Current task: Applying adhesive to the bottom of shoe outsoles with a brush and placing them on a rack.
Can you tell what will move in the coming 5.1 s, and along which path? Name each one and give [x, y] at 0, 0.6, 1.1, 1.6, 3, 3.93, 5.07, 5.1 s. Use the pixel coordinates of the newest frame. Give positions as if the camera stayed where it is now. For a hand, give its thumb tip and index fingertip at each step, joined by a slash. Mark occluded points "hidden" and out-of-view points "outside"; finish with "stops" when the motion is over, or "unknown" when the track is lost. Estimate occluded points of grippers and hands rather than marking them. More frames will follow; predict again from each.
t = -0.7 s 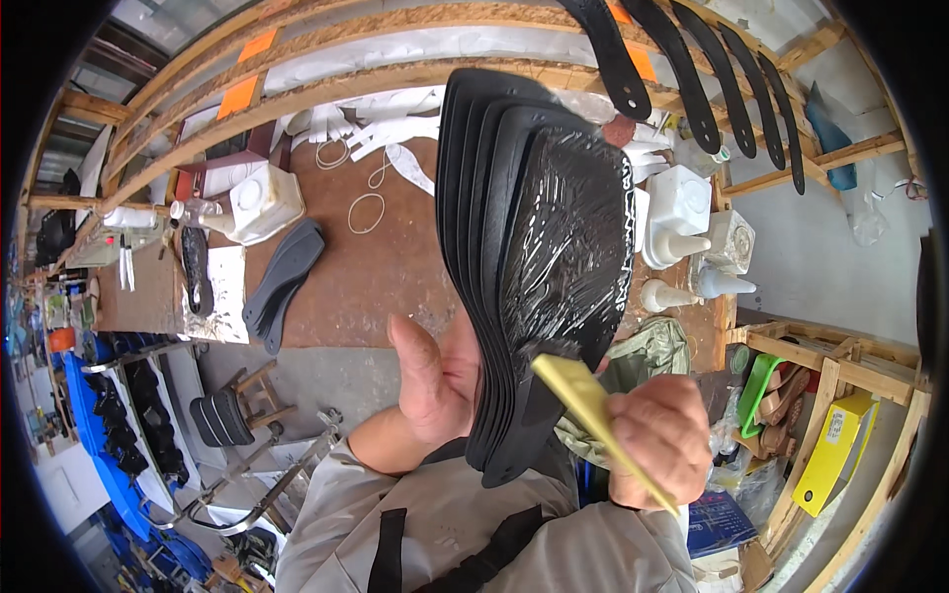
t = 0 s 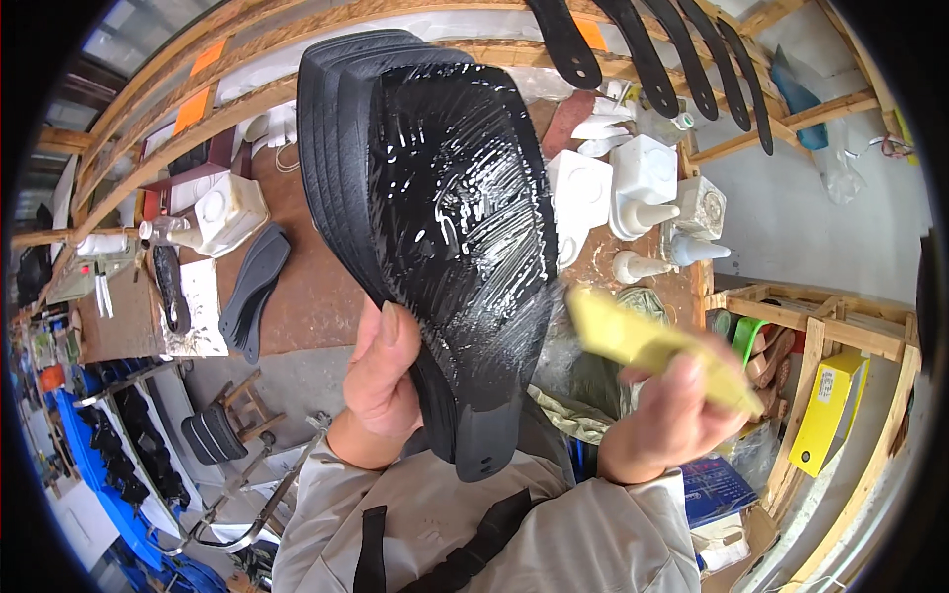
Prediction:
stack of black shoe outsoles: [442, 252] [507, 278] [475, 277] [444, 253] [384, 257] [429, 240] [421, 229] [413, 231]
yellow glue brush: [660, 348] [627, 356] [755, 234] [582, 374] [562, 462] [585, 273] [579, 383] [579, 414]
left hand: [389, 316]/[424, 230] [471, 375]/[505, 272] [442, 389]/[473, 279] [408, 320]/[420, 230] [296, 297]/[344, 203] [384, 227]/[453, 208] [382, 260]/[457, 200] [367, 262]/[454, 197]
right hand: [688, 359]/[666, 343] [612, 370]/[632, 332] [755, 269]/[766, 241] [573, 395]/[588, 371] [550, 496]/[555, 481] [584, 275]/[581, 271] [579, 396]/[592, 369] [574, 431]/[586, 406]

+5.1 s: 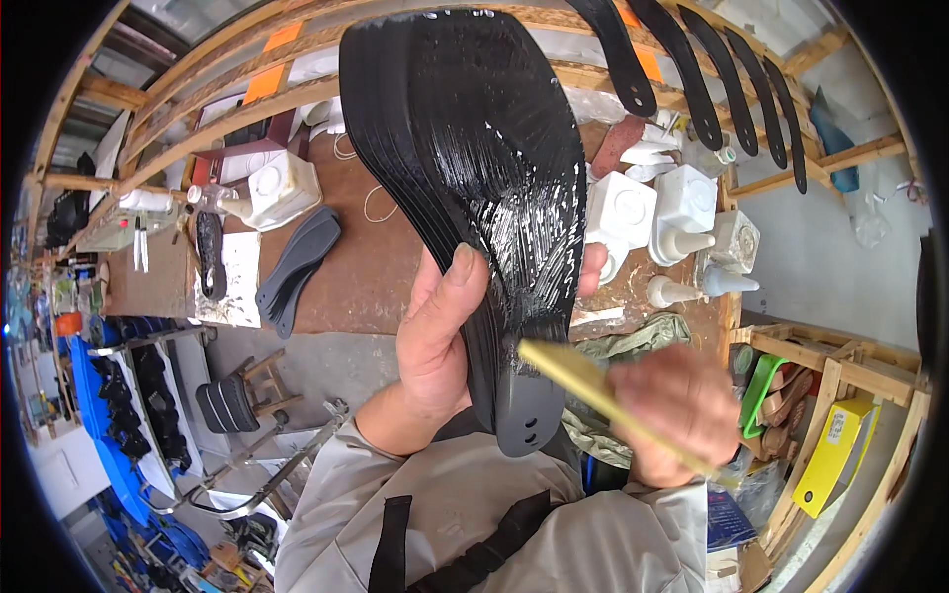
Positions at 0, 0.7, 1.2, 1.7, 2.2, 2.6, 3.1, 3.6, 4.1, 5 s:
stack of black shoe outsoles: [486, 219] [362, 268] [350, 331] [259, 439] [227, 455] [266, 434] [212, 440] [160, 409] [243, 327] [299, 330]
yellow glue brush: [615, 405] [571, 566] [594, 531] [760, 432] [757, 425] [661, 572] outside [765, 441] [629, 338] [590, 518]
left hand: [445, 239]/[524, 196] [263, 265]/[406, 134] [205, 268]/[343, 119] [176, 472]/[207, 270] [202, 510]/[190, 309] [154, 433]/[183, 282] [118, 425]/[108, 301] [164, 473]/[145, 323] [197, 344]/[262, 315] [240, 429]/[331, 310]
right hand: [608, 422]/[623, 396] [582, 558]/[575, 563] [612, 544]/[606, 558] [784, 470]/[767, 428] [778, 460]/[795, 416] [683, 577]/[695, 564] outside [765, 486]/[770, 420] [631, 300]/[635, 205] [493, 572]/[444, 487]

